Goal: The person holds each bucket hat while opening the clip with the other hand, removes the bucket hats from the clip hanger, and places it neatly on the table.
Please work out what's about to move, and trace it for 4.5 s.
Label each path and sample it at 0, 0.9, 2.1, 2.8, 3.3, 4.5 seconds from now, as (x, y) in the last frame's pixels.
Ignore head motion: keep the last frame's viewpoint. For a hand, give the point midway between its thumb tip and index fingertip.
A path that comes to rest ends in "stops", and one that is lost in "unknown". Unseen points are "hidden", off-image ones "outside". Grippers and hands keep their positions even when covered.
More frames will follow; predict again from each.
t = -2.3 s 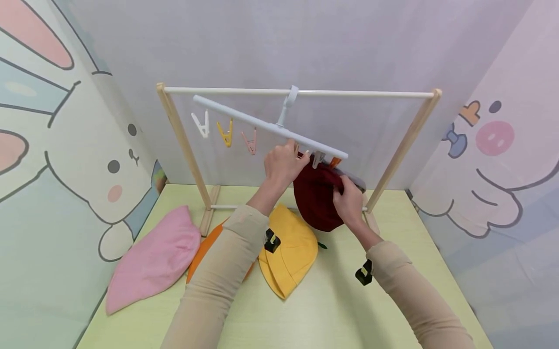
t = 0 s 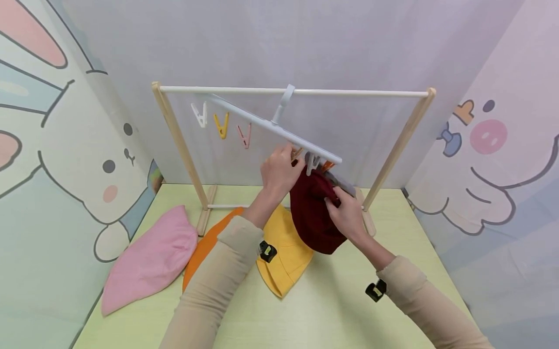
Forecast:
maroon bucket hat: (314, 213) (314, 223) (315, 227) (316, 228) (317, 232) (331, 241)
left hand: (299, 155) (311, 164) stops
right hand: (329, 198) (323, 207) (316, 213) (319, 213) (321, 216) (339, 225)

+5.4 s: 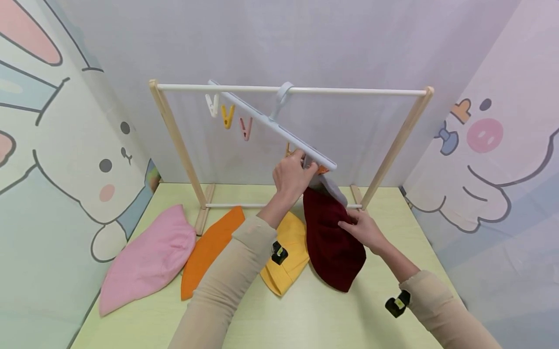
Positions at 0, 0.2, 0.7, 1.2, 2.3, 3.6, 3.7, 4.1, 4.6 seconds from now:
maroon bucket hat: (333, 242) (335, 244) (340, 250) (342, 252) stops
left hand: (311, 163) (311, 163) (312, 161) (314, 161) (316, 159) (319, 154) (320, 154) (320, 152) (321, 149)
right hand: (340, 224) (343, 224) (350, 225) (354, 228) (363, 230) (367, 232) stops

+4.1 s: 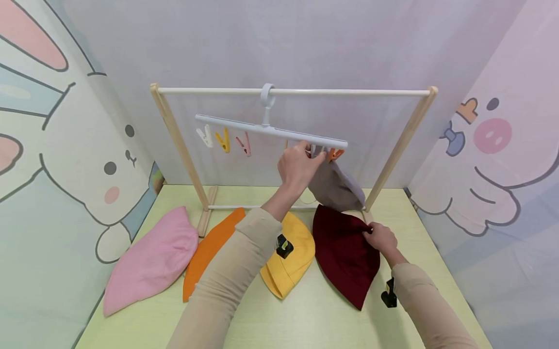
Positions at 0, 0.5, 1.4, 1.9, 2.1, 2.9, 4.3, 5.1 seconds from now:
maroon bucket hat: (346, 255) (346, 255) (346, 257) (340, 261) (340, 263) (334, 280) stops
right hand: (370, 235) (370, 236) (373, 242) (372, 241) (372, 239) (369, 223) (358, 208) (342, 209)

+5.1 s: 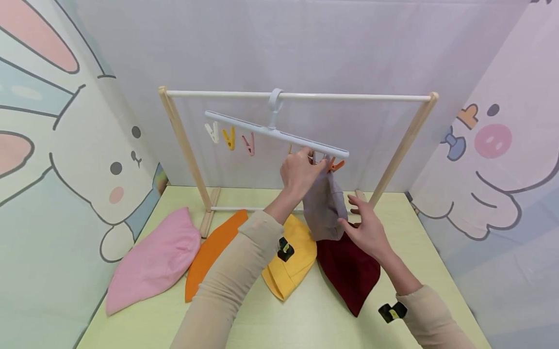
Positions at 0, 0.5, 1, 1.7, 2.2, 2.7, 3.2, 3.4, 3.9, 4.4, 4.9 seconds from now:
gray bucket hat: (325, 207) (327, 208) (324, 214) (324, 222) (326, 226) (327, 229) (327, 231) (327, 231) (327, 233) (327, 237) (326, 240)
left hand: (321, 160) (324, 161) (322, 162) (319, 165) (317, 165) (315, 166) (313, 166) (310, 164) (313, 168) (323, 178) (326, 181)
right hand: (346, 210) (342, 209) (342, 215) (344, 221) (344, 223) (344, 224) (344, 224) (344, 225) (344, 225) stops

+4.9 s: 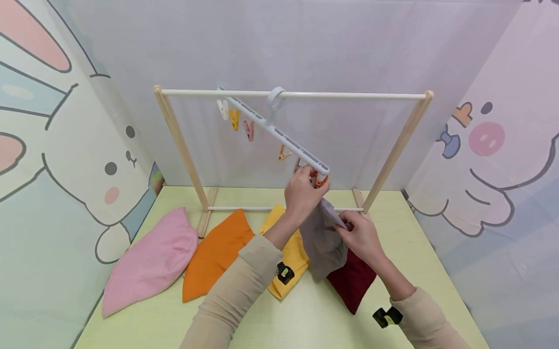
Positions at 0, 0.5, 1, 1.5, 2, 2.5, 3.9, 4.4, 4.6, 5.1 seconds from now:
gray bucket hat: (323, 238) (323, 239) (322, 240) (323, 240) (324, 241) (328, 252) (356, 248) (375, 241) (384, 239) (402, 242)
right hand: (338, 227) (337, 228) (337, 229) (338, 229) (339, 229) (341, 233) (372, 229) (393, 223) (405, 220) (425, 221)

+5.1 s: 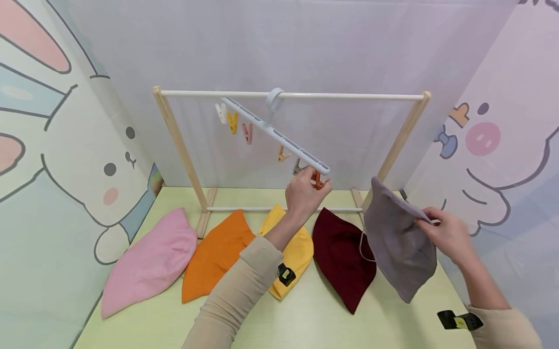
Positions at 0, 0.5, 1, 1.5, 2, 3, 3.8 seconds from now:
gray bucket hat: (399, 241) (416, 242) (414, 251) (409, 256) stops
left hand: (325, 181) (324, 182) (325, 181) (326, 181) (328, 181) (330, 180) (336, 178)
right hand: (422, 221) (443, 222) (437, 229) (430, 234) (427, 238) (442, 243) (445, 248)

